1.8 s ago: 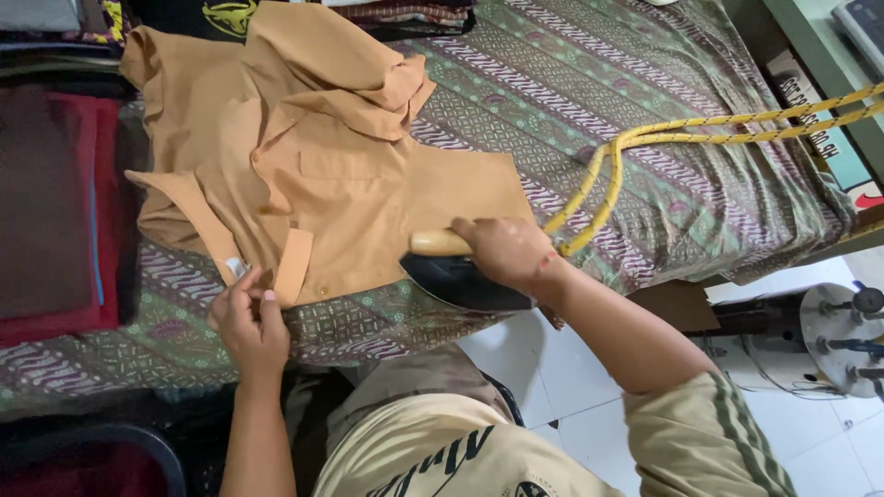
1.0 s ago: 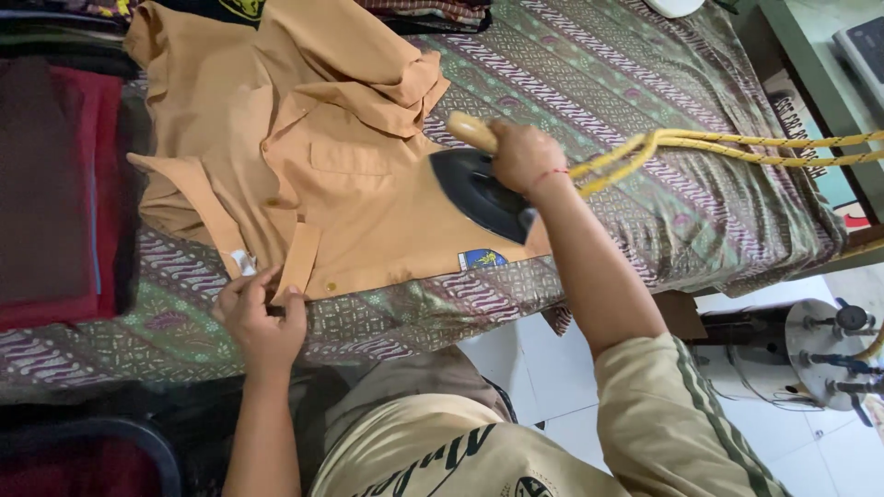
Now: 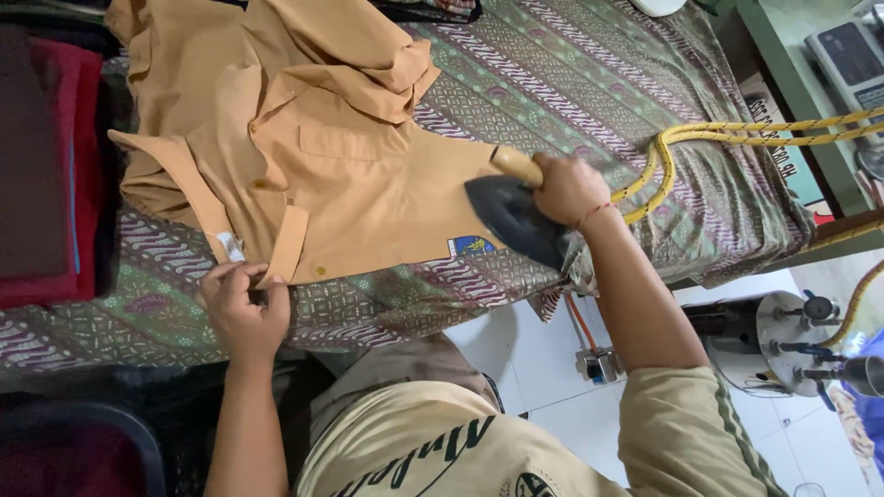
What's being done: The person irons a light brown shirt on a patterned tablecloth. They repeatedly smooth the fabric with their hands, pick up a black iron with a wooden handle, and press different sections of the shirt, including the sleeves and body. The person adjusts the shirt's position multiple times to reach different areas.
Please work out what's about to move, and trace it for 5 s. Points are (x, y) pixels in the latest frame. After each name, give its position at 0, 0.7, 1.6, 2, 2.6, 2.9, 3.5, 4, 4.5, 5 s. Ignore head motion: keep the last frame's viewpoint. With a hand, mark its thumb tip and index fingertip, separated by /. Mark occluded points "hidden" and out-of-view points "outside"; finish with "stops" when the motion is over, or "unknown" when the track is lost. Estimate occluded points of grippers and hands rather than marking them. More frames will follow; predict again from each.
black iron with wooden handle: (522, 214) (450, 217) (458, 177) (471, 217) (506, 236) (510, 186) (497, 132) (600, 136) (601, 148) (601, 148)
light brown shirt: (297, 141) (301, 143) (296, 142) (296, 142) (292, 142) (294, 138) (297, 135) (298, 134) (305, 140) (304, 157)
left hand: (278, 278)/(267, 268) (272, 279)/(263, 274) (261, 283)/(257, 277) (254, 286)/(251, 276) (277, 276)/(259, 272) (275, 270)/(259, 271) (270, 271)/(256, 271) (275, 263)/(261, 267) (336, 276)/(331, 257) (259, 279)/(264, 264)
right hand: (543, 191)/(537, 168) (466, 178)/(450, 172) (440, 156)/(434, 160) (435, 193)/(438, 202) (514, 215)/(503, 203) (526, 157)/(521, 150) (514, 97)/(510, 90) (572, 120)/(576, 91) (452, 156)/(441, 141) (428, 166)/(429, 166)

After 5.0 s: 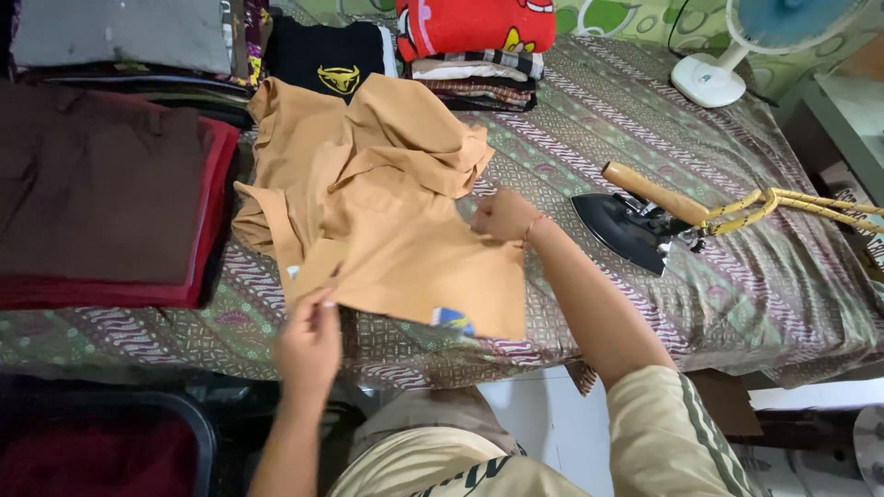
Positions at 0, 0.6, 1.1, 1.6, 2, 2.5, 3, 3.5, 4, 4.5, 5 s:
light brown shirt: (376, 207) (357, 218) (400, 233) (363, 207) (346, 214) (359, 208) (409, 246) (395, 253) (427, 220) (446, 231) (429, 226)
left hand: (327, 305)/(333, 292) (274, 301)/(260, 296) (286, 325)/(276, 306) (207, 289)/(191, 282) (250, 293)/(228, 276) (244, 300)/(233, 284) (296, 325)/(283, 305) (286, 265)/(257, 275) (277, 182)/(278, 163) (350, 193)/(333, 191) (325, 152)/(325, 152)
right hand: (481, 221)/(482, 221) (469, 189)/(471, 185) (729, 231)/(715, 221) (530, 139)/(538, 96) (479, 195)/(489, 182) (603, 199)/(599, 187) (604, 246)/(606, 225) (454, 172)/(459, 159) (556, 109)/(563, 94) (543, 169)/(548, 156) (532, 125)/(536, 118)

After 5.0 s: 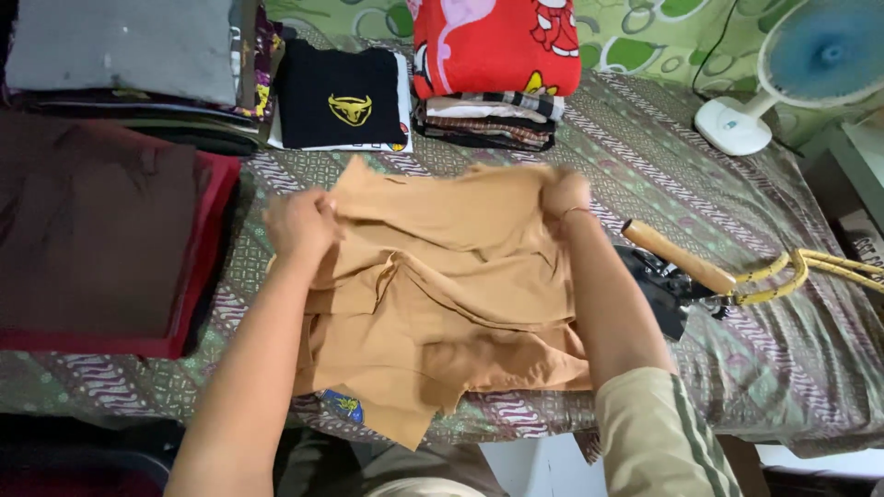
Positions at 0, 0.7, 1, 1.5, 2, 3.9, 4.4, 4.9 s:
light brown shirt: (435, 283) (462, 318) (446, 319) (446, 325) (466, 339) (432, 218) (473, 223) (466, 200)
left hand: (331, 206)/(330, 204) (361, 276)/(347, 271) (371, 303)/(353, 286) (362, 345)/(355, 335) (370, 359)/(347, 299) (431, 61)/(417, 78) (462, 300)/(438, 221) (334, 171)/(335, 145)
right hand: (548, 181)/(552, 172) (620, 292)/(622, 281) (514, 254)/(517, 240) (475, 237)/(481, 216) (582, 292)/(594, 246) (547, 359)/(540, 348) (588, 351)/(602, 330) (609, 329)/(611, 305)

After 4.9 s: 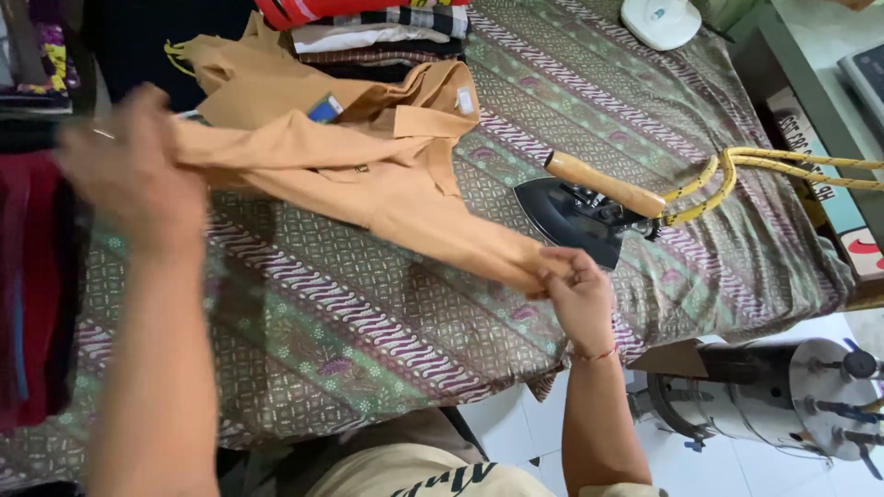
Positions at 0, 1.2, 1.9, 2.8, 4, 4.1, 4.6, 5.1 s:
light brown shirt: (359, 152) (344, 166) (340, 195) (343, 189) (333, 206) (331, 205) (338, 209) (338, 208)
left hand: (178, 136)/(164, 101) (318, 235)/(251, 207) (358, 273)/(325, 240) (311, 240)/(284, 220) (337, 266)/(310, 246) (344, 274)/(312, 249) (366, 347)/(350, 299) (381, 300)/(372, 261)
right hand: (543, 275)/(543, 248) (439, 163)/(446, 152) (463, 264)/(476, 258) (450, 179)/(456, 179) (475, 331)/(478, 302) (471, 335)/(476, 297) (478, 347)/(468, 308) (414, 285)/(420, 232)

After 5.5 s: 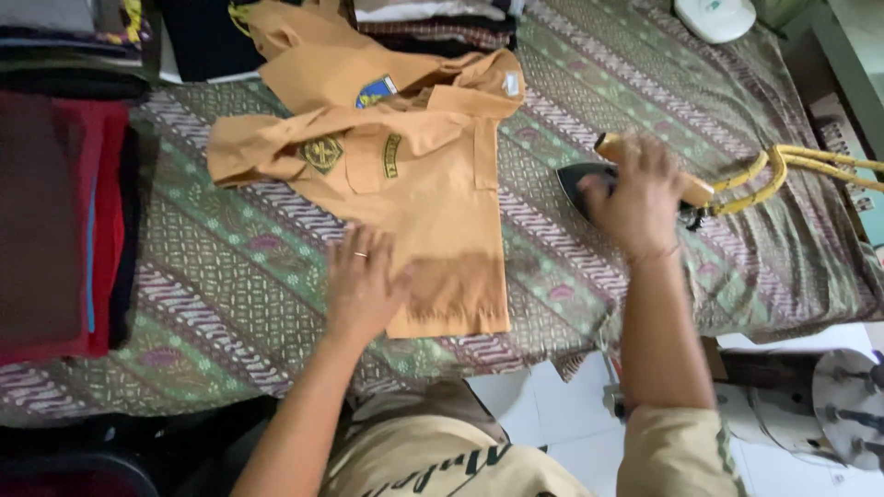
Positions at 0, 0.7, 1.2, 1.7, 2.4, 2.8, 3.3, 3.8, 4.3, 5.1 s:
black iron with wooden handle: (615, 193) (582, 246) (458, 255) (510, 236) (420, 238) (415, 250) (421, 261) (411, 303) (482, 258) (483, 314)
left hand: (410, 269)/(394, 233) (383, 290)/(373, 287) (377, 316)/(370, 312) (379, 342)/(377, 331) (278, 279)/(279, 283) (261, 283)/(256, 279) (340, 268)/(339, 258) (306, 249)/(305, 244) (344, 274)/(338, 258) (340, 272)/(332, 260)
right hand: (583, 186)/(615, 140) (593, 225)/(603, 203) (468, 225)/(459, 198) (526, 203)/(520, 179) (419, 202)/(408, 177) (419, 213)/(401, 197) (424, 217)/(407, 208) (408, 263)/(384, 253) (497, 221)/(488, 203) (498, 296)/(473, 273)

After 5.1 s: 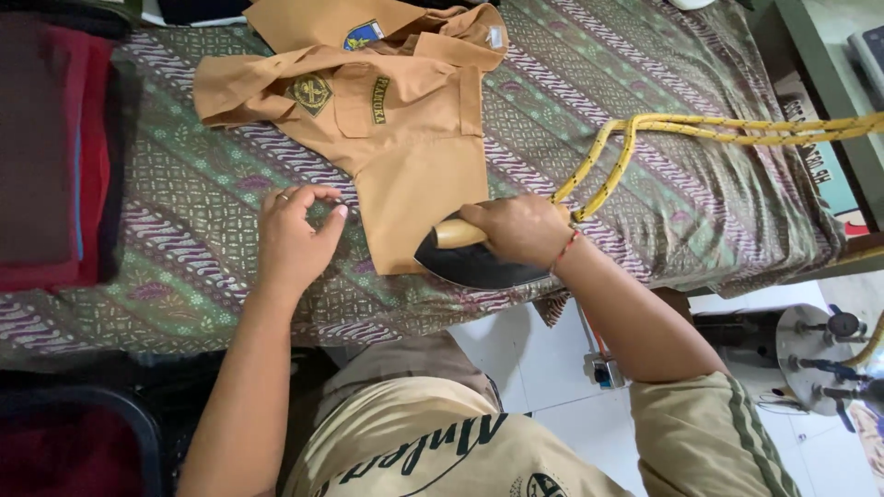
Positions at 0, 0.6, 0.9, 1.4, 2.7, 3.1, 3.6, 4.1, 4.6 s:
black iron with wooden handle: (481, 254) (417, 264) (499, 235) (583, 172) (574, 185) (548, 193) (481, 180) (475, 176) (410, 183)
left hand: (344, 213)/(337, 200) (295, 208)/(293, 193) (329, 229)/(324, 210) (376, 286)/(379, 269) (361, 248)/(359, 237) (341, 228)/(335, 214) (326, 145)/(322, 152) (332, 146)/(309, 140) (299, 143)/(273, 128)
right hand: (494, 238)/(470, 216) (417, 237)/(388, 227) (506, 213)/(494, 204) (515, 256)/(521, 254) (588, 172)/(593, 159) (570, 180)/(575, 154) (493, 150)/(489, 135) (485, 147)/(483, 138) (414, 142)/(404, 136)

